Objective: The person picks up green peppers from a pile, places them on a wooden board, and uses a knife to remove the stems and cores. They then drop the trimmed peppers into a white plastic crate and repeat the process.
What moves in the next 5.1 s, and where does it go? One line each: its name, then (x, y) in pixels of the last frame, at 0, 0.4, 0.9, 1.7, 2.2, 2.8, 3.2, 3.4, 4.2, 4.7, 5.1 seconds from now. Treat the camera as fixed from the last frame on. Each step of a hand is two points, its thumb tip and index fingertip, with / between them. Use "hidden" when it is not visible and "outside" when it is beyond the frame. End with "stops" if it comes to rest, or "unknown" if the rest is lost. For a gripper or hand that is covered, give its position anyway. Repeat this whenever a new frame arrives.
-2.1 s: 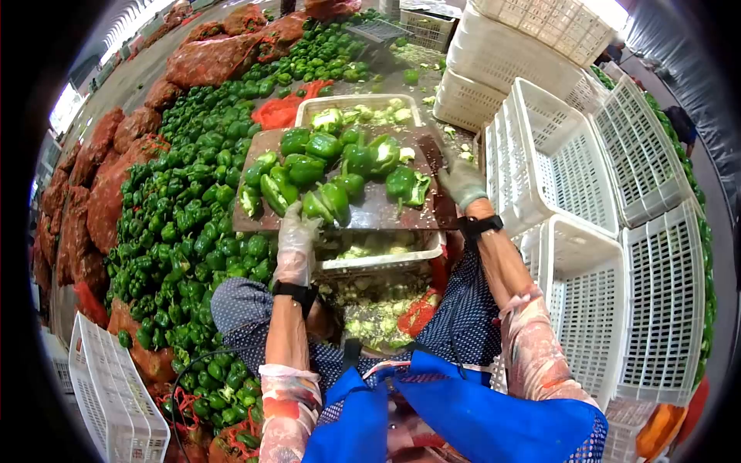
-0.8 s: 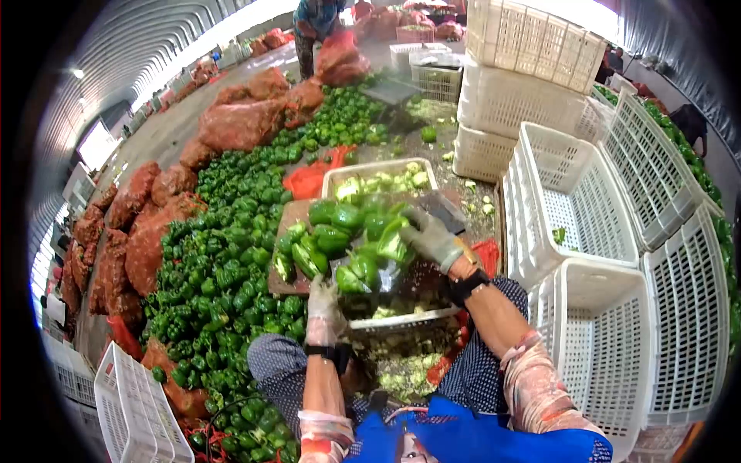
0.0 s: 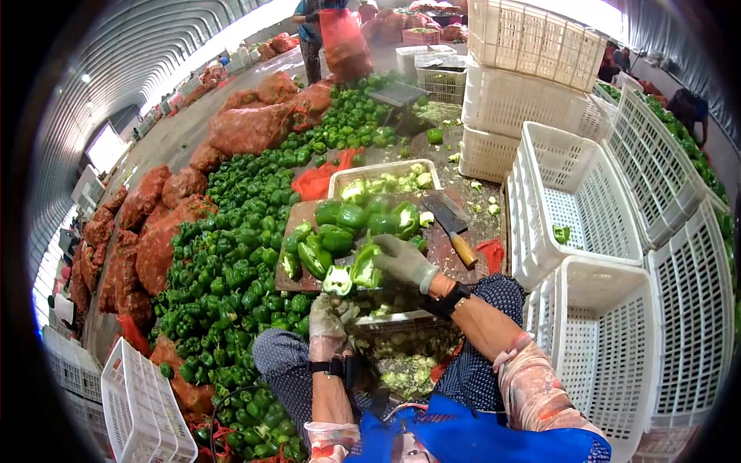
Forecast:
cut green pepper piece: (367, 266) (351, 296) (350, 277) (333, 291) (399, 261) (532, 239) (532, 239) (532, 239) (532, 239) (532, 239) hidden
green pepper half with stem: (416, 244) (416, 244) (416, 244) (416, 244) (416, 244) (416, 244) (395, 253) (368, 281) (367, 265) (366, 273) (357, 287)
left hand: (323, 294)/(335, 294) (337, 282)/(355, 271) (341, 282)/(340, 267) (314, 283)/(328, 270) (354, 282)/(358, 275) (336, 294)/(341, 289) (362, 286)/(370, 280) (352, 282)/(368, 264) (359, 273)/(353, 253) (372, 290)/(352, 257) (347, 285)/(346, 264)
right hand: (375, 259)/(375, 240) (361, 279)/(357, 264) (354, 304)/(355, 288) (382, 285)/(372, 265) (387, 252)/(388, 240) (422, 242)/(413, 227) (406, 255)/(405, 242) (383, 288)/(383, 267) (370, 274)/(365, 259) (368, 281)/(361, 268) (357, 299)/(349, 279)

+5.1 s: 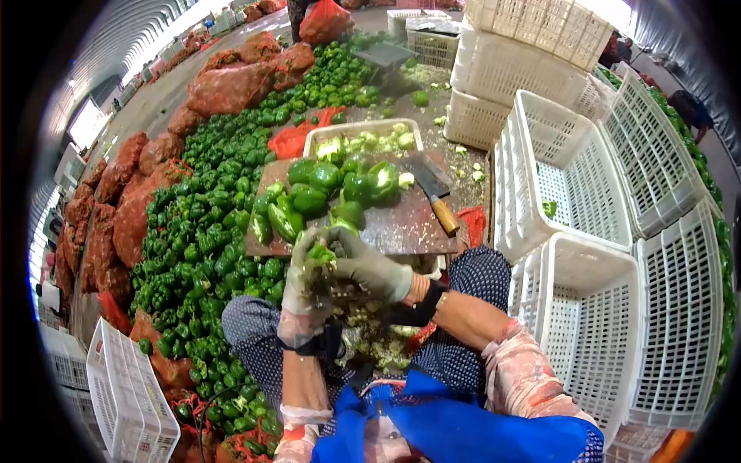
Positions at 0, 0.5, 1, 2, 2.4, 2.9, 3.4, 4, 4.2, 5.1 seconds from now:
green pepper half with stem: (321, 255) (326, 266) (322, 245) (292, 268) (326, 250) (328, 246) (342, 248) (596, 157) (560, 184) (560, 184)
left hand: (315, 250)/(315, 228) (321, 259)/(325, 252) (294, 264)/(316, 246) (280, 260)/(283, 247) (281, 246)/(280, 235) (342, 255)/(334, 236) (324, 247)/(336, 238) (317, 264)/(319, 256) (321, 265)/(322, 261) (314, 235)/(326, 220)
right hand: (323, 268)/(317, 244) (327, 280)/(332, 253) (343, 230)/(338, 234) (348, 256)/(349, 232) (336, 258)/(331, 224) (354, 266)/(332, 229) (361, 253)/(347, 221) (404, 185)/(399, 182) (354, 232)/(366, 225) (336, 250)/(341, 235)

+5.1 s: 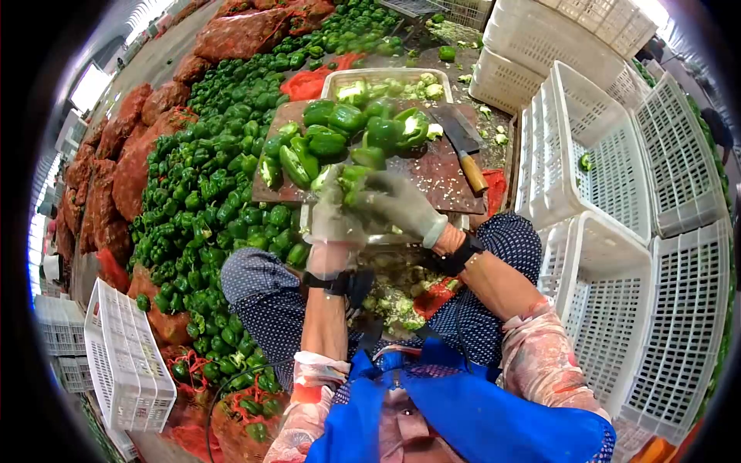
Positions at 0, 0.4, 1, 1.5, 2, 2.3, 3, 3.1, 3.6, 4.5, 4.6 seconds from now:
green pepper half: (354, 184) (352, 188) (347, 206) (344, 222) (341, 215) (358, 184) (589, 166) (577, 154) stops
green pepper half with white core: (325, 179) (325, 179) (325, 179) (325, 179) (325, 179) (325, 179) (342, 171) (345, 172) (355, 172) (359, 187) (349, 206)
left hand: (336, 180)/(349, 165) (337, 186)/(346, 168) (344, 190)/(350, 180) (326, 203)/(359, 196) (319, 189)/(340, 183) (344, 183)/(361, 171) (343, 188)/(333, 168) (351, 190)/(339, 168) (347, 185)/(342, 176) (328, 196)/(335, 191) (331, 199)/(345, 193)
right hand: (359, 199)/(363, 183) (356, 207)/(350, 186) (368, 223)/(373, 196) (373, 209)/(365, 183) (359, 238)/(355, 209) (373, 204)/(369, 177) (470, 113)/(458, 109) (426, 133)/(419, 129) (365, 176)/(367, 160) (372, 177)/(372, 172) (364, 189)/(365, 184)

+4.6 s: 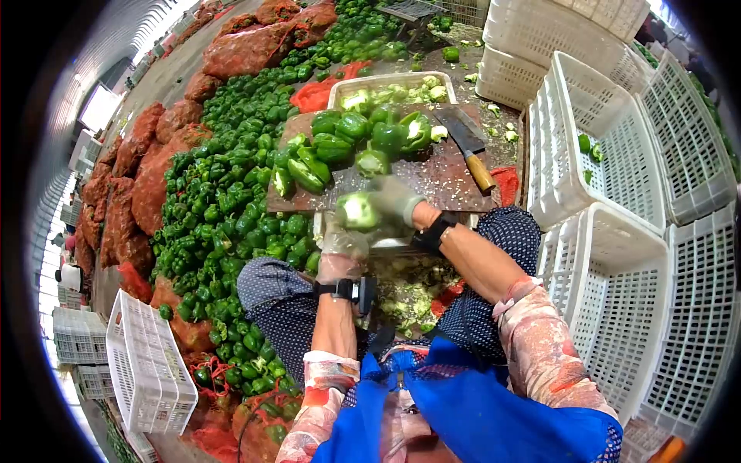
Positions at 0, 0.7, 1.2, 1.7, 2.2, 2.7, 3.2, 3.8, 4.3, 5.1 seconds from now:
green pepper half with white core: (357, 212) (343, 206) (341, 212) (341, 223) (352, 228) (341, 223) (339, 220) (342, 191) (632, 125) hidden
cut green pepper with stem: (372, 163) (372, 163) (372, 163) (372, 163) (372, 163) (372, 163) (372, 163) (372, 163) (372, 163) (359, 207)
left hand: (339, 206)/(353, 199) (331, 201)/(335, 183) (325, 201)/(336, 181) (319, 206)/(337, 182) (341, 197)/(347, 188) (307, 208)/(338, 192) (314, 204)/(335, 188) (298, 206)/(321, 182) (304, 210)/(333, 204) (346, 200)/(348, 191)
right hand: (371, 194)/(372, 190) (349, 218)/(344, 194) (345, 222)/(335, 198) (345, 229)/(339, 209) (350, 232)/(350, 204) (357, 212)/(352, 198) (365, 197)/(366, 190) (364, 198)/(354, 180) (490, 99)/(468, 88) (361, 198)/(362, 184)

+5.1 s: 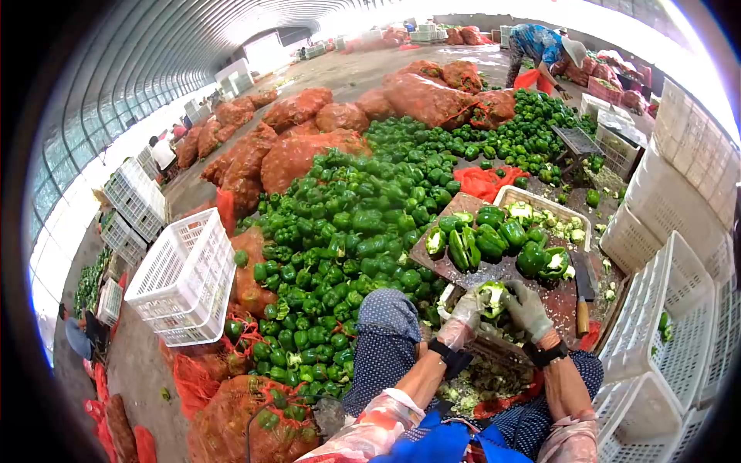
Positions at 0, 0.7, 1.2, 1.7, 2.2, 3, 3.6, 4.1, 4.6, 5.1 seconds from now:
cut green pepper with stem: (491, 300) (494, 281) (480, 278) (491, 293) (488, 301) (482, 294) (436, 293) (495, 281) (625, 251) (663, 325)
left hand: (489, 290)/(490, 283) (488, 267)/(504, 268) (479, 264)/(490, 263) (509, 300)/(509, 286) (496, 299)/(509, 282) (490, 307)/(495, 292) (465, 284)/(479, 284) (503, 283)/(506, 281) (494, 279)/(493, 270) (487, 242)/(490, 233)
right hand: (505, 295)/(509, 285) (532, 272)/(517, 278) (506, 292)/(516, 274) (496, 316)/(507, 284) (502, 313)/(511, 285) (493, 318)/(501, 292) (530, 290)/(534, 267) (503, 296)/(515, 268) (629, 276)/(613, 257) (558, 260)/(568, 261)

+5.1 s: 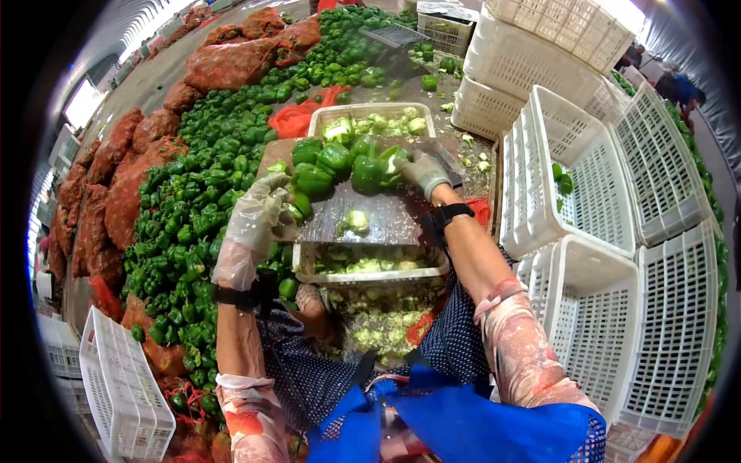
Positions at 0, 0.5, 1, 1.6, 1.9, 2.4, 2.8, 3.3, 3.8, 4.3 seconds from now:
large green pepper half: (368, 174) (386, 170) (333, 164) (344, 172) (345, 184) (311, 188) (330, 192) (322, 192) (350, 179) (572, 132)
large green pepper half with white core: (393, 166) (415, 147) (418, 176) stops
left hand: (286, 194)/(289, 180) (321, 169)/(330, 166) (308, 158)/(330, 148) (341, 185)/(343, 159) (349, 200)/(346, 163) (296, 191)/(303, 171) (329, 184)/(333, 165) (300, 183)/(325, 172) (318, 203)/(337, 177) (289, 169)/(311, 159)
right hand: (397, 163)/(412, 157) (416, 158)/(422, 140) (360, 167)/(364, 161) (349, 176)/(343, 173) (348, 190)/(356, 176) (360, 190)/(353, 168) (346, 210)/(342, 187) (345, 191)/(342, 165) (356, 197)/(349, 175) (489, 137)/(479, 133)

